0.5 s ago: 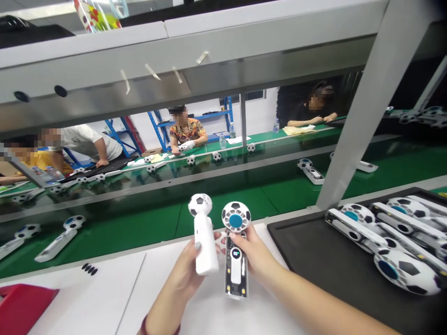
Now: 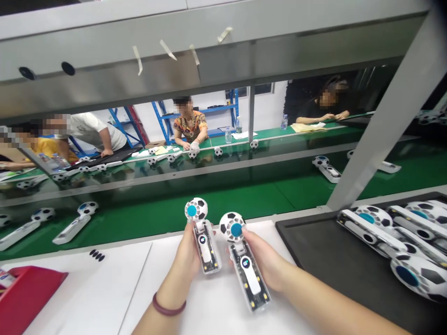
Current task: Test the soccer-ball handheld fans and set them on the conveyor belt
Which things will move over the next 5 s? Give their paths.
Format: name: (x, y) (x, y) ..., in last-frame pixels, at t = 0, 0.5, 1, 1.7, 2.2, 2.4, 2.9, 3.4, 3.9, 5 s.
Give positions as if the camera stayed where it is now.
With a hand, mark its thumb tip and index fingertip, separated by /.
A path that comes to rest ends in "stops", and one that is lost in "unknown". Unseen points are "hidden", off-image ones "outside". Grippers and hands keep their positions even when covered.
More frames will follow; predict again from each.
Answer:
soccer-ball handheld fan: (203, 234) (199, 231) (208, 233) (207, 231) (208, 229) (209, 229) (209, 230) (210, 231) (211, 230) hidden
soccer-ball handheld fan: (244, 260) (251, 233) (239, 225) (239, 222) (238, 225) (239, 225) (241, 222) (241, 222) (240, 222) hidden
left hand: (196, 217)/(204, 221) (200, 220)/(197, 215) (213, 235)/(216, 232) (219, 241)/(216, 232) (219, 241)/(216, 230) (219, 242)/(216, 231) (218, 242)/(216, 230) (220, 248)/(216, 227) (221, 248)/(216, 227) unknown
right hand: (242, 225)/(232, 244) (260, 227)/(246, 222) (240, 232)/(240, 226) (241, 234)/(241, 223) (239, 237)/(239, 226) (239, 237)/(239, 226) (242, 235)/(242, 223) (244, 238)/(242, 224) (243, 240)/(241, 224) unknown

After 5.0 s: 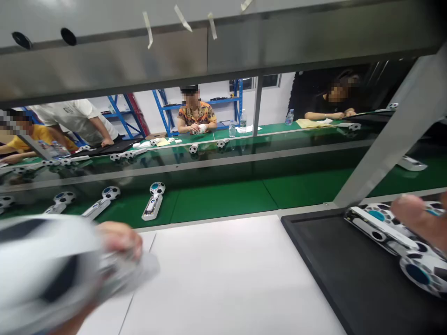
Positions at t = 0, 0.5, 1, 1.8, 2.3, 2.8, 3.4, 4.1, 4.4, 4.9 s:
soccer-ball handheld fan: hidden hidden (318, 177) (272, 182) stops
soccer-ball handheld fan: (154, 200) (154, 200) (165, 197) (180, 192) (214, 199) (233, 220) (244, 226) (246, 223) (251, 224) (254, 219)
soccer-ball handheld fan: (101, 203) (101, 203) (101, 203) (101, 203) (101, 203) (133, 201) (168, 221) (189, 243) (205, 253) (212, 245)

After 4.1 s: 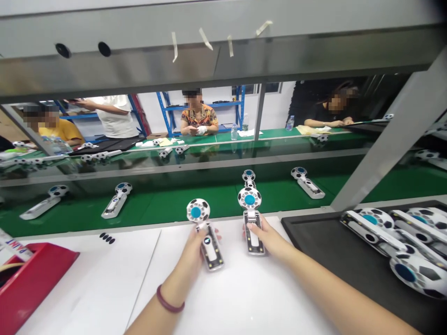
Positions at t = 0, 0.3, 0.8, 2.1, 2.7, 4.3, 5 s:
soccer-ball handheld fan: (252, 220) (258, 220) (260, 216) (257, 219) (259, 217) hidden (270, 182)
soccer-ball handheld fan: (205, 234) (221, 243) (223, 238) (226, 236) (227, 236) hidden (170, 193)
left hand: (204, 222)/(210, 226) (223, 240)/(222, 235) (226, 250)/(226, 234) (227, 249)/(225, 233) (230, 252)/(225, 231) unknown
right hand: (247, 222)/(248, 219) (254, 225)/(254, 218) (256, 230)/(255, 216) (254, 233)/(252, 216) (255, 234)/(255, 215) unknown

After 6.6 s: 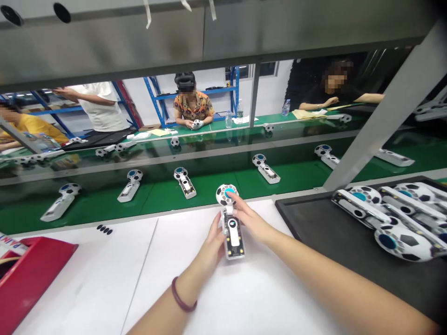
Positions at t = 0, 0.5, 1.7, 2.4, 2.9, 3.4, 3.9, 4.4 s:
soccer-ball handheld fan: (231, 221) (226, 224) (228, 224) (227, 226) (238, 235) (224, 201) (218, 184) (214, 174)
left hand: (227, 227)/(220, 212) (233, 236)/(229, 218) (234, 241)/(230, 218) (234, 241)/(229, 219) (244, 259)/(242, 228) (235, 244)/(241, 236) (234, 241)/(240, 236) (233, 244)/(242, 241)
right hand: (233, 211)/(227, 193) (233, 217)/(221, 201) (234, 217)/(221, 202) (230, 217)/(231, 191) (231, 229)/(219, 224) unknown

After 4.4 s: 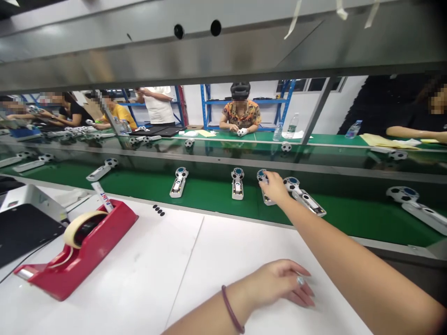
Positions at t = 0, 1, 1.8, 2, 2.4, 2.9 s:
soccer-ball handheld fan: (265, 186) (445, 203) stops
soccer-ball handheld fan: (237, 183) (272, 234) (336, 269) (332, 266) (334, 268) (336, 268)
left hand: (309, 282)/(308, 279) (276, 248)/(277, 237) (314, 287)/(308, 268) (314, 284)/(302, 262) (317, 288)/(304, 263) (317, 287)/(304, 263)
right hand: (259, 186)/(261, 174) (285, 280)/(271, 270) (314, 250)/(300, 225) (312, 251)/(299, 224) (309, 255)/(299, 227) (307, 257)/(297, 227)

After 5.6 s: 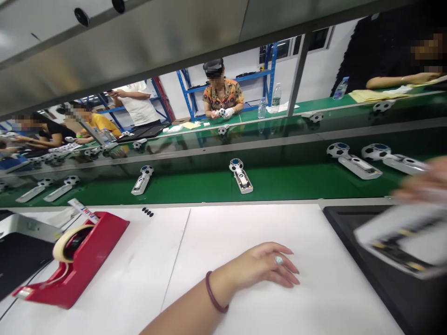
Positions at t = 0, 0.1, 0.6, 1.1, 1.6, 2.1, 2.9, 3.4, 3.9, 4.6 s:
soccer-ball handheld fan: hidden (332, 163) (276, 167) (296, 170) stops
soccer-ball handheld fan: (241, 175) (241, 175) (241, 175) (241, 182) (269, 234) (288, 234) (292, 233) (293, 234) (305, 251) (306, 250)
left hand: (283, 261)/(290, 258) (283, 260)/(289, 257) (281, 264)/(288, 258) (247, 222)/(251, 216) (273, 243)/(271, 227) (278, 251)/(273, 234) (278, 252)/(274, 232) (281, 259)/(273, 234) (290, 285)/(293, 258) (286, 282)/(295, 261)

